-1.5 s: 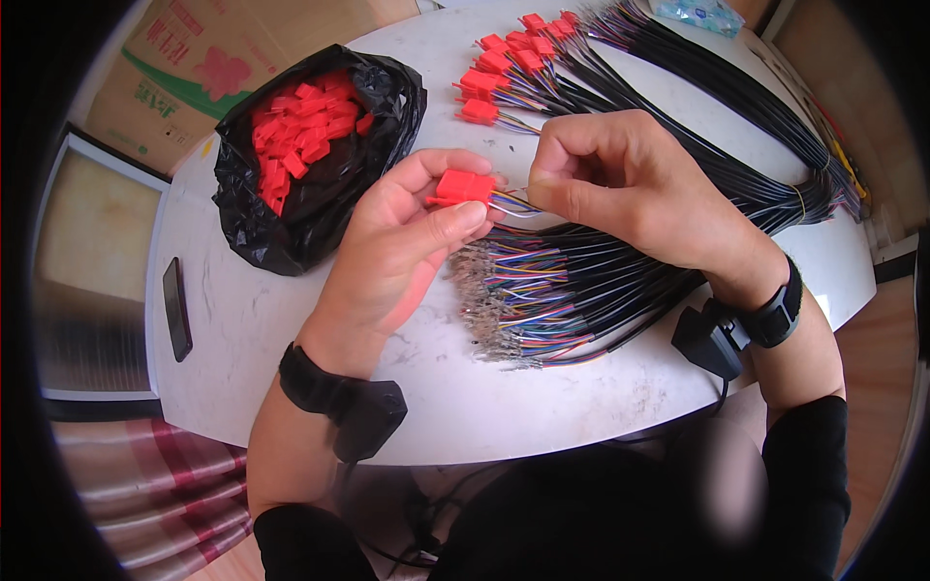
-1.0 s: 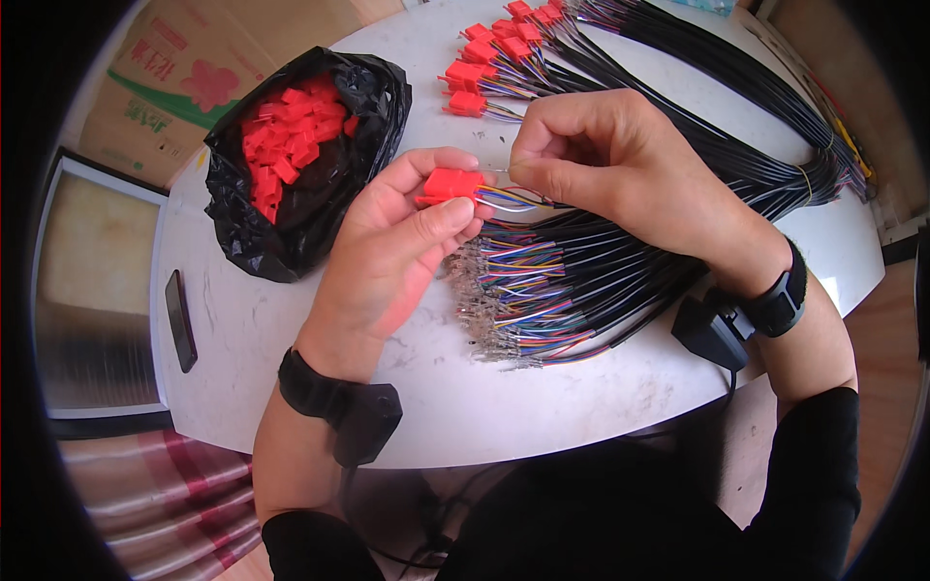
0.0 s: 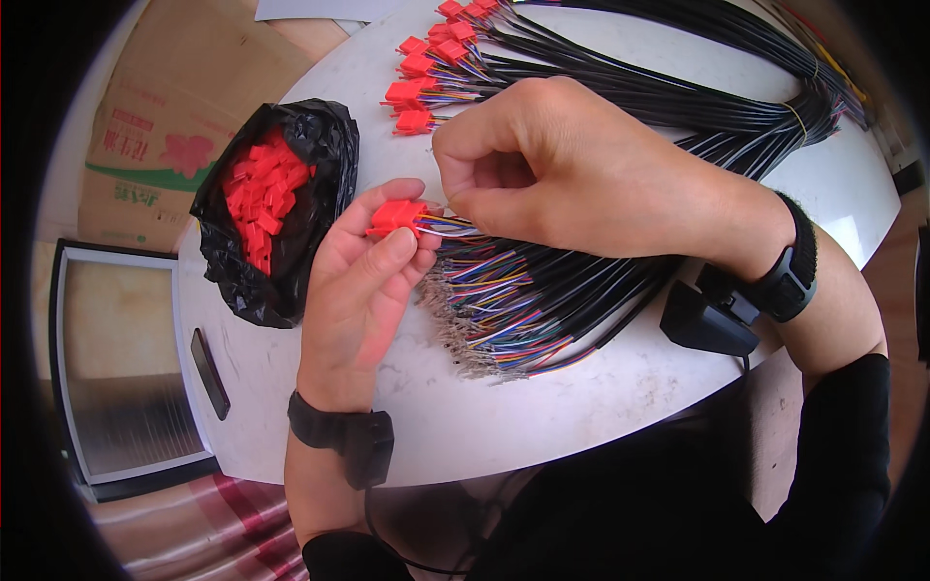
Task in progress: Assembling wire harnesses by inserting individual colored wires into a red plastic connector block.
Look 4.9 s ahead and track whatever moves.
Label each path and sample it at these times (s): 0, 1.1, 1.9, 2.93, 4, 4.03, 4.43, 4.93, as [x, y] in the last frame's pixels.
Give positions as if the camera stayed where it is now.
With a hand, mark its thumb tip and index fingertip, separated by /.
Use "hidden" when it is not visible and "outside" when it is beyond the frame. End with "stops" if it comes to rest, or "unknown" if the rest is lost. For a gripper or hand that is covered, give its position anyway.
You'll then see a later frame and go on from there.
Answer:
black cable with red connector attached: [398, 219] [417, 214] [411, 126] [413, 151] stops
black cable with loose colored wires: hidden hidden hidden [550, 211] [501, 194] [501, 198] [503, 198] [481, 233]
left hand: [402, 229]/[410, 179] [416, 228]/[424, 177] [362, 192]/[369, 148] [407, 226]/[414, 201] [424, 239]/[398, 208] [419, 229]/[387, 192] [452, 244]/[449, 217] [434, 251]/[440, 227]
right hand: [483, 196]/[503, 195] [463, 204]/[482, 202] [510, 152]/[501, 152] [561, 207]/[552, 195] [521, 193]/[531, 190] [524, 196]/[533, 193] [520, 196]/[540, 193] [493, 230]/[515, 223]

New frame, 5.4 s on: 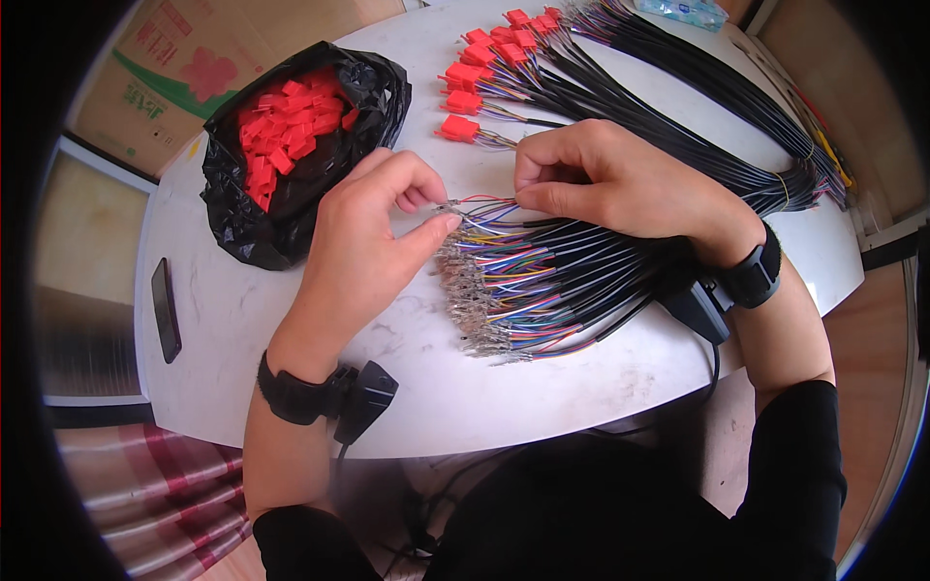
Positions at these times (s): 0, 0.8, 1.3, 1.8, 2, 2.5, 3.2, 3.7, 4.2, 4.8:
black cable with loose colored wires: [516, 200] [521, 193] [524, 189] [527, 187] [532, 182] [506, 209] [510, 204] [500, 205] [509, 201] [517, 203]
left hand: [438, 224]/[433, 194] [463, 242]/[453, 231] [448, 205]/[447, 201] [445, 212]/[446, 204] [446, 210]/[450, 206] [453, 230]/[477, 197] [444, 205]/[448, 195] [440, 224]/[440, 214] [451, 221]/[458, 202] [445, 218]/[442, 207]
right hand: [531, 200]/[540, 200] [532, 194]/[538, 201] [534, 186]/[543, 196] [539, 190]/[547, 195] [542, 182]/[547, 190] [515, 218]/[523, 215] [509, 214]/[519, 211] [498, 208]/[506, 215] [499, 191]/[512, 213] [505, 192]/[509, 207]

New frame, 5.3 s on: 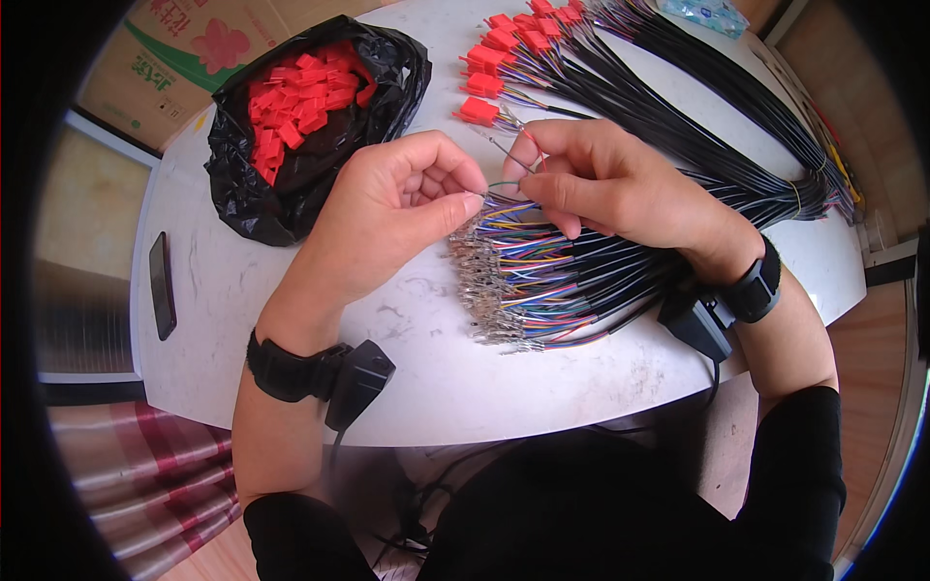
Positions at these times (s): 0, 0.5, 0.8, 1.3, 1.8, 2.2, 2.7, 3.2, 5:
black cable with loose colored wires: [532, 193] [532, 197] [533, 202] [534, 197] [536, 192] [528, 192] [520, 197] [527, 190] [537, 157]
left hand: [473, 208]/[474, 196] [459, 197]/[464, 193] [457, 180]/[461, 177] [470, 198]/[470, 188] [479, 167]/[477, 157] [465, 182]/[461, 177] [459, 204]/[455, 196] [458, 195]/[455, 204] [475, 149]/[479, 132]
right hand: [527, 184]/[515, 187] [536, 197]/[530, 189] [530, 218]/[527, 200] [535, 211]/[518, 199] [536, 208]/[522, 199] [512, 186]/[522, 188] [521, 195]/[536, 200] [522, 180]/[532, 186] [549, 155]/[530, 159]

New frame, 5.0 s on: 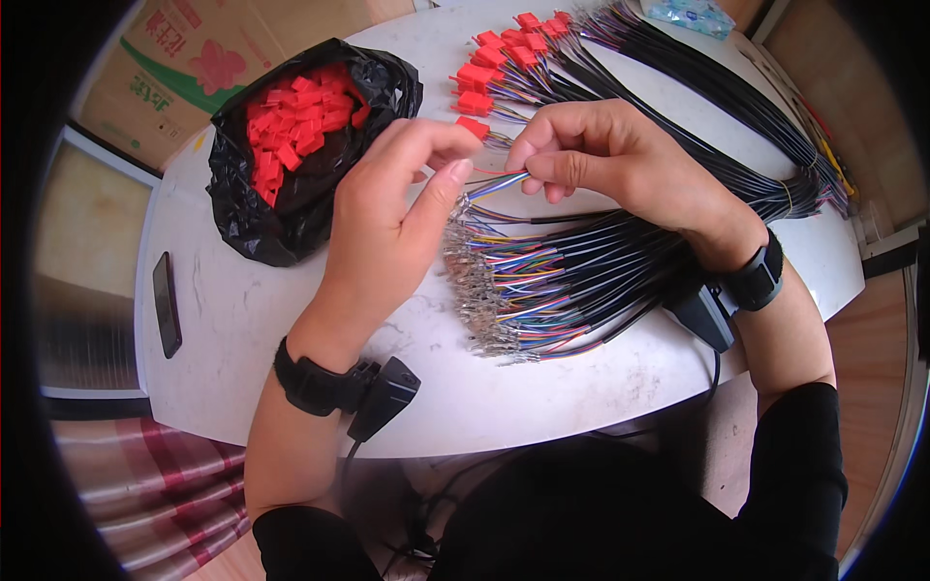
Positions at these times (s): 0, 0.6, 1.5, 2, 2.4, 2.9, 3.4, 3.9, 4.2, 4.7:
black cable with loose colored wires: [526, 174] [534, 172] [529, 183] [531, 186] [529, 191] [528, 191] [528, 190] [517, 190] stops
left hand: [466, 169]/[469, 153] [461, 186]/[466, 171] [480, 197]/[475, 184] [483, 204]/[481, 192] [484, 199]/[487, 186] [492, 203]/[486, 190] [493, 200]/[488, 189] [495, 182]/[491, 162] [497, 187]/[488, 153] [477, 190]/[471, 180]
right hand: [537, 172]/[519, 177] [540, 165]/[524, 156] [537, 186]/[522, 168] [538, 186]/[520, 169] [538, 190]/[521, 175] [536, 192]/[520, 179] [538, 192]/[520, 180] [531, 197]/[516, 186] [519, 190]/[517, 190] [523, 179]/[520, 186]

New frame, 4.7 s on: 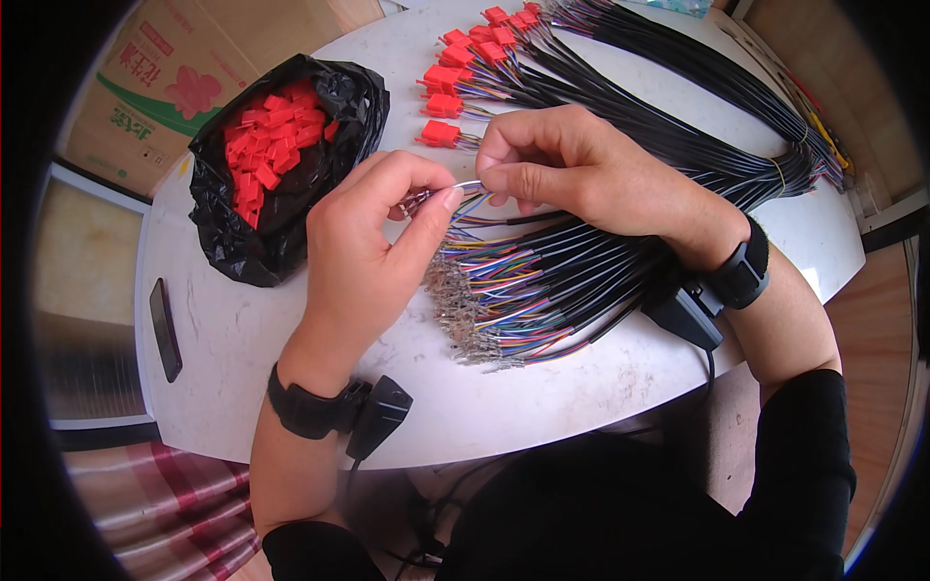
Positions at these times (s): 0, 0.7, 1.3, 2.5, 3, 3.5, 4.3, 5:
black cable with loose colored wires: [485, 186] [487, 187] [487, 183] [487, 177] [509, 181] [512, 184] [496, 189] [490, 199]
left hand: [447, 196]/[440, 186] [434, 194]/[434, 184] [429, 179]/[434, 168] [440, 186]/[432, 181] [442, 192]/[433, 180] [437, 193]/[439, 176] [438, 193]/[436, 174] [440, 201]/[432, 190]
right hand: [492, 181]/[492, 188] [496, 183]/[491, 189] [496, 181]/[491, 187] [492, 173]/[494, 181] [493, 154]/[495, 183] [491, 156]/[489, 192] [485, 174]/[481, 186] [494, 215]/[494, 193]

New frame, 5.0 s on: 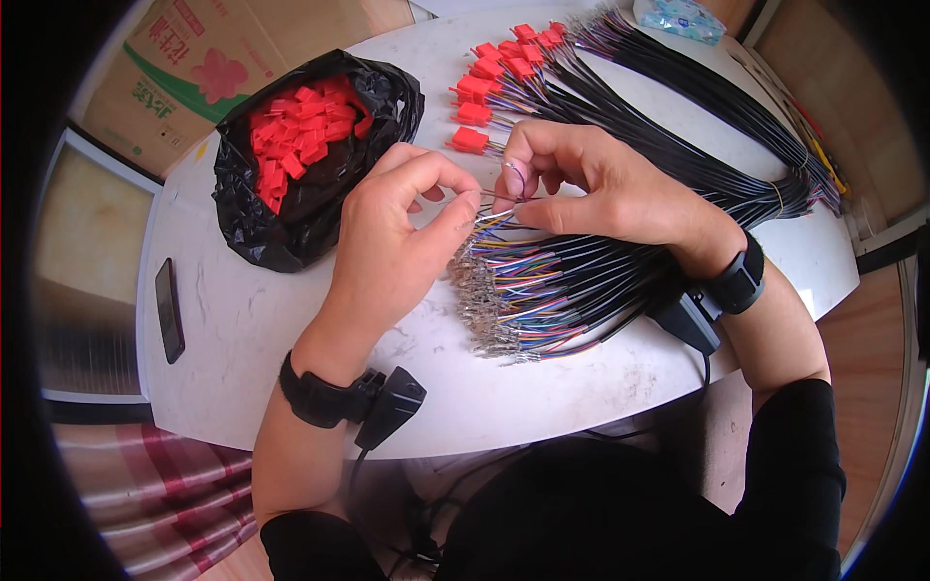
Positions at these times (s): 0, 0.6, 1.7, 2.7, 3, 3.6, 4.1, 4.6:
red plastic connector block: hidden hidden hidden [416, 167] [420, 198] [393, 201] [423, 163] [440, 169]
left hand: [470, 203]/[462, 192] [468, 203]/[469, 180] [360, 144]/[358, 110] [434, 146]/[443, 132] [440, 150]/[455, 151] [392, 136]/[435, 146] [415, 154]/[431, 111] [441, 178]/[443, 126]
right hand: [522, 219]/[521, 199] [507, 184]/[509, 178] [508, 188]/[514, 189] [514, 180]/[517, 183] [512, 188]/[522, 192] stops

